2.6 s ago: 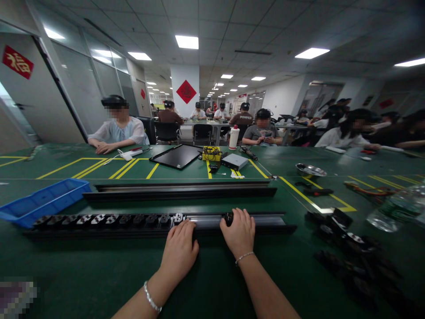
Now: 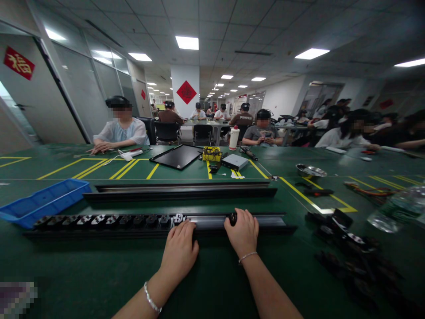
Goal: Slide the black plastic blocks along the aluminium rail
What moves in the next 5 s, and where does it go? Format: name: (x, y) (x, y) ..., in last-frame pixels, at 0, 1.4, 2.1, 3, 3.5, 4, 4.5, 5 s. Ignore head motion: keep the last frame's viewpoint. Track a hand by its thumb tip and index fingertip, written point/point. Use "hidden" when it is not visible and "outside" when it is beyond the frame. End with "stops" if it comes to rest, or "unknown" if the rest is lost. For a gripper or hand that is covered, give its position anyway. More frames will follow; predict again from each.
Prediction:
black plastic block: (233, 218) (238, 218) (239, 217) (241, 217) (243, 217) stops
right hand: (229, 219)/(235, 210) (234, 219)/(242, 210) (236, 219)/(241, 211) (238, 219)/(240, 212) (241, 219)/(242, 210) (242, 219)/(242, 209) (241, 218)/(243, 209) (242, 218)/(246, 209)

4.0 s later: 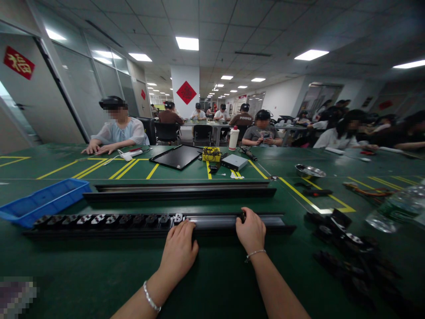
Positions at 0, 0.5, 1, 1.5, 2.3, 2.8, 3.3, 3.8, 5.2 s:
black plastic block: (243, 216) (244, 216) (245, 217) (247, 216) (251, 217) (252, 218) (253, 218) (254, 217) (257, 216)
right hand: (241, 219)/(242, 209) (241, 218)/(243, 209) (242, 218)/(245, 209) (245, 218)/(246, 209) (246, 219)/(253, 211) (247, 218)/(252, 211) (249, 218)/(252, 211) (250, 218)/(251, 212) (253, 217)/(256, 210)

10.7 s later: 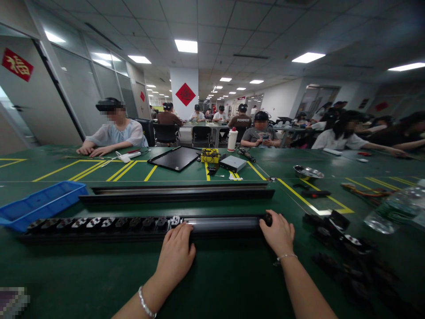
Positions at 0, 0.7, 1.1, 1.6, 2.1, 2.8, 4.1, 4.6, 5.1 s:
black plastic block: (268, 219) (268, 219) (270, 219) (270, 218) (272, 219) (273, 218) (276, 219) (278, 219) (280, 219)
right hand: (262, 219)/(266, 212) (263, 219)/(266, 212) (265, 219)/(268, 212) (267, 219)/(269, 212) (268, 220)/(270, 213) (268, 219)/(270, 211) (271, 219)/(272, 213) (273, 218)/(275, 212) (275, 219)/(279, 211)

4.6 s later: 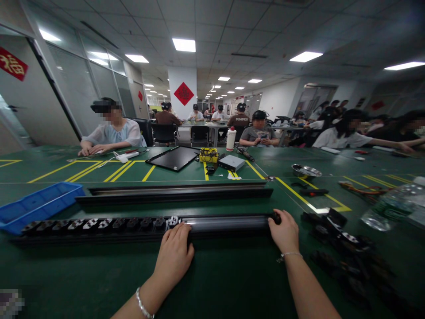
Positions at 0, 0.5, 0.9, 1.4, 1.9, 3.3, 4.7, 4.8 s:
black plastic block: (276, 218) (278, 218) (279, 218) (279, 218) (282, 217) (287, 217) (302, 223) (301, 222)
right hand: (271, 217)/(274, 211) (273, 217)/(277, 209) (274, 218)/(276, 210) (275, 217)/(277, 211) (277, 217)/(280, 211) (283, 217)/(285, 211) (295, 222)/(298, 217) (297, 222)/(301, 217)

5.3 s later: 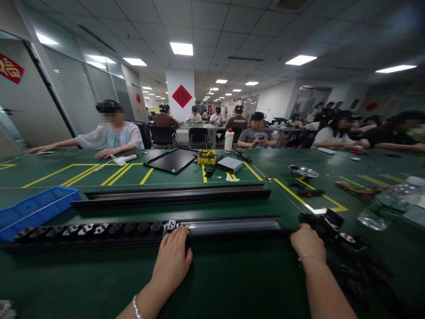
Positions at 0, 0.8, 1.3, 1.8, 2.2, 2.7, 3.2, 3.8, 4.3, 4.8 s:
black plastic block: (299, 229) (304, 249) stops
left hand: (185, 246)/(190, 232) (186, 245)/(191, 231) (182, 238)/(184, 222) (174, 230)/(168, 219) (175, 230)/(168, 221) (174, 229)/(171, 220) (178, 231)/(170, 218) (181, 235)/(174, 219) (176, 240)/(175, 224) (178, 240)/(176, 224)
right hand: (298, 231)/(301, 226) (298, 237)/(301, 238) (259, 219)/(258, 211) (253, 221)/(248, 214) (251, 221)/(248, 213) (241, 233)/(243, 214) stops

